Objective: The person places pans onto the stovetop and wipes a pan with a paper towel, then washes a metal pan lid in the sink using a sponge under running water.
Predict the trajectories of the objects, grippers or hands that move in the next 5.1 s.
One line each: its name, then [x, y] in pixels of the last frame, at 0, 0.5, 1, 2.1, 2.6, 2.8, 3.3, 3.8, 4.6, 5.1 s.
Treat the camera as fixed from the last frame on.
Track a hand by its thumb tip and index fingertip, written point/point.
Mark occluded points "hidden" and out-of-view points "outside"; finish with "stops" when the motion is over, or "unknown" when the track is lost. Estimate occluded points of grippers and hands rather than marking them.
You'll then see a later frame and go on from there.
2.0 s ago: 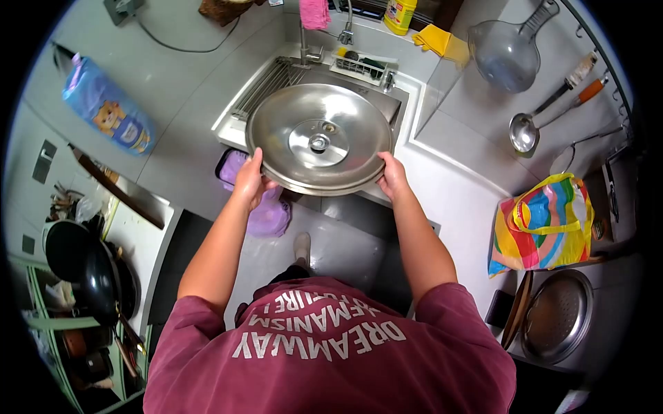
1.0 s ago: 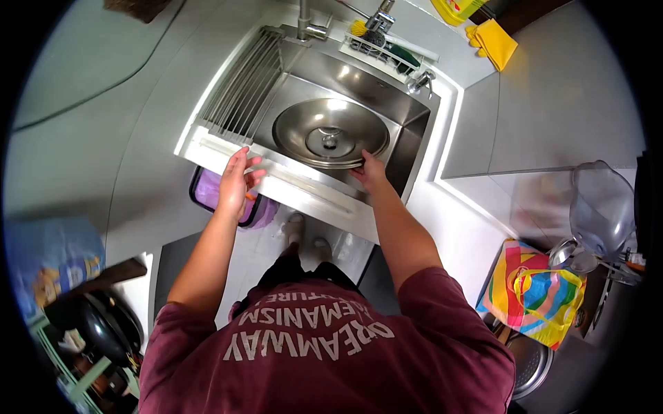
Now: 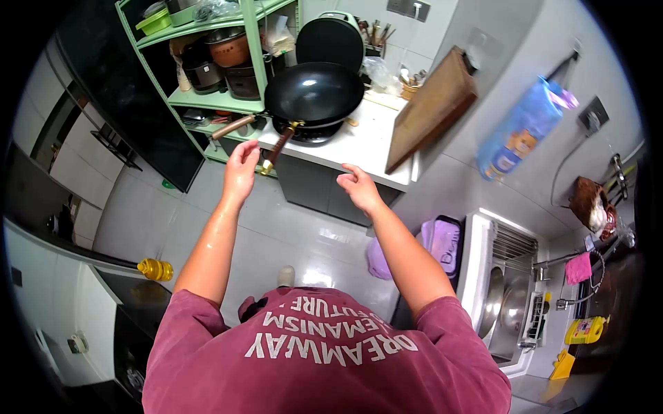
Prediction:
black wok with red and gold handle: [314, 95] [314, 95] [311, 94] [338, 137] [348, 256] [310, 319] [145, 397] [114, 380] [124, 385] [124, 385]
left hand: [257, 150]/[256, 141] [238, 136]/[229, 121] [241, 131]/[238, 115] [284, 174]/[289, 177] [293, 245]/[295, 250] [265, 286]/[266, 290] [137, 331]/[141, 338] [116, 328]/[119, 334] [122, 336]/[125, 342] [205, 324]/[216, 336]
right hand: [339, 180]/[342, 166] [298, 137]/[302, 136] [273, 140]/[278, 145] [274, 226]/[283, 221] [240, 275]/[250, 277] [211, 291]/[218, 296] [126, 320]/[126, 323] [106, 325]/[105, 325] [101, 342]/[104, 331] [189, 329]/[198, 346]

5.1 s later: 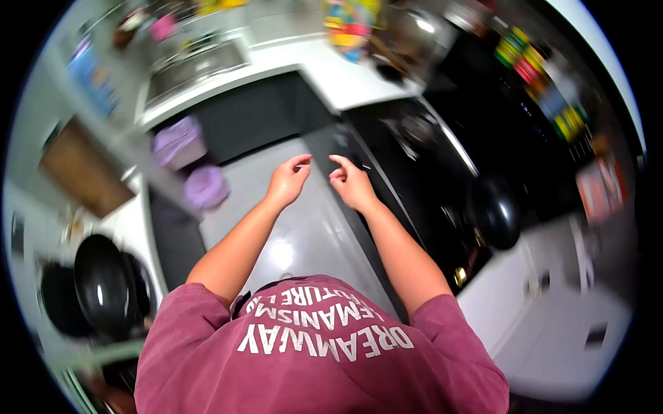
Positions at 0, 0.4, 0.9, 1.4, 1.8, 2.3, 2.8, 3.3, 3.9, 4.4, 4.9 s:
black wok with light wooden handle: [104, 284] [104, 284] [104, 294] [95, 282] [151, 158] [374, 82] [439, 111] stops
left hand: [307, 167]/[309, 157] [158, 288]/[149, 281] [178, 336]/[178, 340] [176, 333]/[176, 334] [207, 266]/[205, 266] [348, 161]/[345, 163] [392, 149]/[390, 149] [383, 139]/[381, 139] [415, 121]/[418, 109] [513, 301]/[526, 290] [559, 303]/[570, 294]
right hand: [331, 179]/[333, 159] [187, 278]/[176, 267] [156, 335]/[161, 322] [158, 340]/[159, 337] [180, 257]/[184, 255] [338, 136]/[338, 144] [391, 130]/[390, 136] [385, 121]/[384, 129] [431, 152]/[423, 159] [505, 328]/[504, 327] [555, 331]/[564, 326]

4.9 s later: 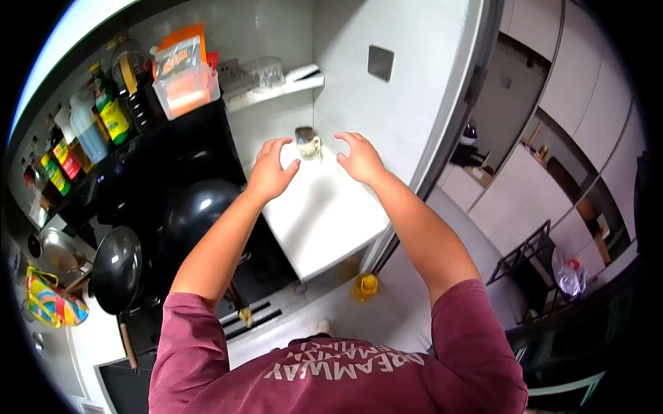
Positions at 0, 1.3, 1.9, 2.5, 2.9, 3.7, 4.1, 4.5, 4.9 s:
thin white paper towel roll: [301, 72] [298, 64] [315, 175] [310, 179] [310, 182] [312, 114] [315, 58] [303, 69] [299, 73]
white paper towel sheet: hidden hidden hidden [321, 161] [330, 153] [329, 142] [326, 99] [320, 110] [271, 146]
left hand: [296, 162]/[287, 140] [289, 101]/[288, 95] [303, 167]/[314, 171] [301, 165]/[310, 170] [309, 168]/[311, 170] [312, 119]/[306, 103] [316, 66]/[309, 57] [311, 73]/[308, 67] [269, 144]/[266, 147]
right hand: [341, 156]/[339, 137] [300, 67]/[294, 59] [312, 164]/[313, 168] [320, 155]/[317, 158] [338, 129]/[328, 127] [319, 124]/[320, 119] [326, 88]/[329, 83] [322, 103]/[322, 95] [274, 141]/[268, 136]

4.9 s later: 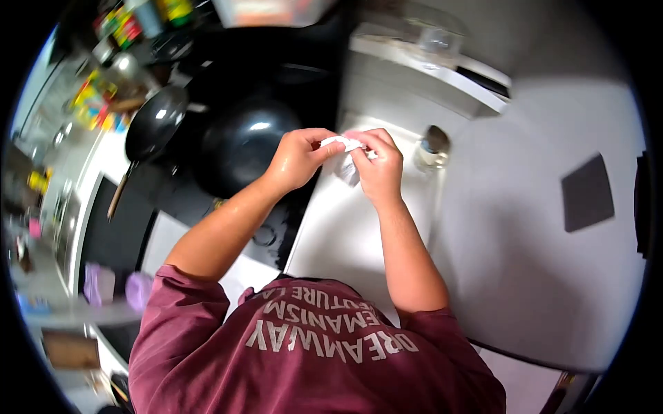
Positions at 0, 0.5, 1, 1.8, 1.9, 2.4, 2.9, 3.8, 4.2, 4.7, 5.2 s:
white paper towel sheet: [344, 151] [216, 196] [243, 141] [230, 151] [217, 157] [279, 153] [271, 153] [129, 191] [103, 196] [142, 140] [169, 116]
left hand: [342, 147]/[340, 143] [207, 198]/[210, 187] [200, 216]/[207, 227] [213, 233]/[213, 240] [212, 233]/[213, 239] [211, 232]/[215, 236] [207, 231]/[212, 234] [117, 188]/[127, 180] [93, 195]/[98, 197] [110, 171]/[113, 172] [122, 175]/[131, 182]
right hand: [354, 147]/[351, 134] [215, 190]/[213, 181] [246, 135]/[247, 134] [234, 149]/[233, 148] [219, 157]/[217, 155] [280, 145]/[282, 146] [272, 149]/[272, 149] [124, 183]/[119, 178] [107, 189]/[105, 189] [141, 140]/[141, 133] [169, 115]/[171, 114]

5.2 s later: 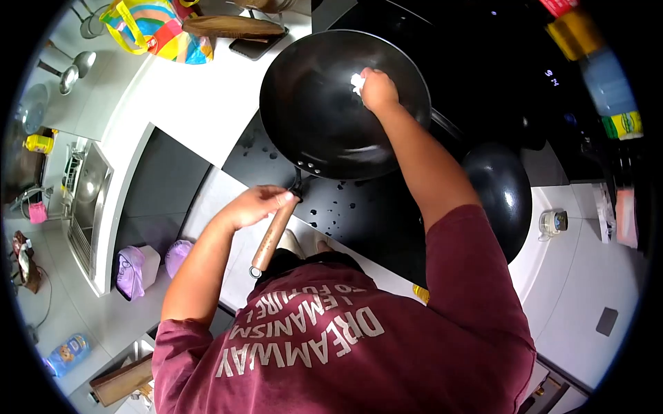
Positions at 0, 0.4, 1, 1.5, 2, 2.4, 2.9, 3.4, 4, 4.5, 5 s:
black wok with light wooden handle: [345, 105] [344, 102] [341, 102] [343, 101] [342, 102] [340, 103] [338, 105] [330, 118] [330, 118] hidden hidden
white paper towel sheet: [358, 83] [363, 87] [293, 143] [356, 164] [370, 145] [367, 149] [362, 156] [219, 170] [138, 294] [144, 311] [123, 278]
left hand: [291, 195]/[288, 196] [294, 199]/[293, 210] [292, 198]/[290, 210] [288, 194]/[288, 206] [285, 191]/[284, 202] [284, 192]/[283, 202] [284, 190]/[283, 201] [180, 215]/[189, 207] [121, 338]/[121, 333] [124, 350]/[124, 345] [98, 300]/[98, 297]
right hand: [361, 83]/[362, 81] [359, 88]/[363, 82] [286, 142]/[279, 135] [352, 161]/[342, 160] [367, 139]/[361, 140] [361, 157]/[364, 155] [340, 161]/[336, 158] [182, 203]/[175, 192] [126, 342]/[119, 330] [124, 345]/[124, 342] [95, 297]/[94, 295]

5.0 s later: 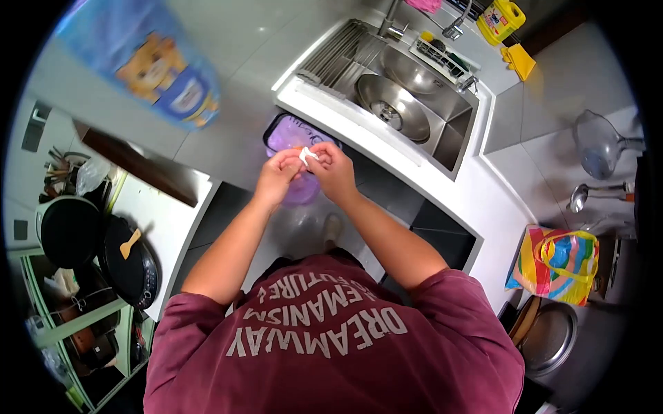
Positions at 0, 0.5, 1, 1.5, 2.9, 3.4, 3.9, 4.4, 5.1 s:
dark green scouring sponge: [452, 62] [452, 62] [452, 62] [452, 62] [452, 62] [456, 55] [462, 109] [462, 108] [435, 122]
left hand: [300, 159]/[302, 154] [295, 125]/[297, 128] [404, 57]/[398, 45] [407, 41]/[402, 29] [424, 68]/[424, 77] [438, 77]/[439, 76] [468, 77]/[481, 73] [467, 81]/[481, 76] [365, 98]/[363, 102]
right hand: [308, 158]/[310, 155] [345, 124]/[347, 134] [446, 86]/[446, 85] [437, 68]/[431, 70] [426, 52]/[427, 52] [464, 53]/[467, 52] [475, 107]/[471, 106] [474, 106]/[471, 104] [447, 113]/[444, 116]

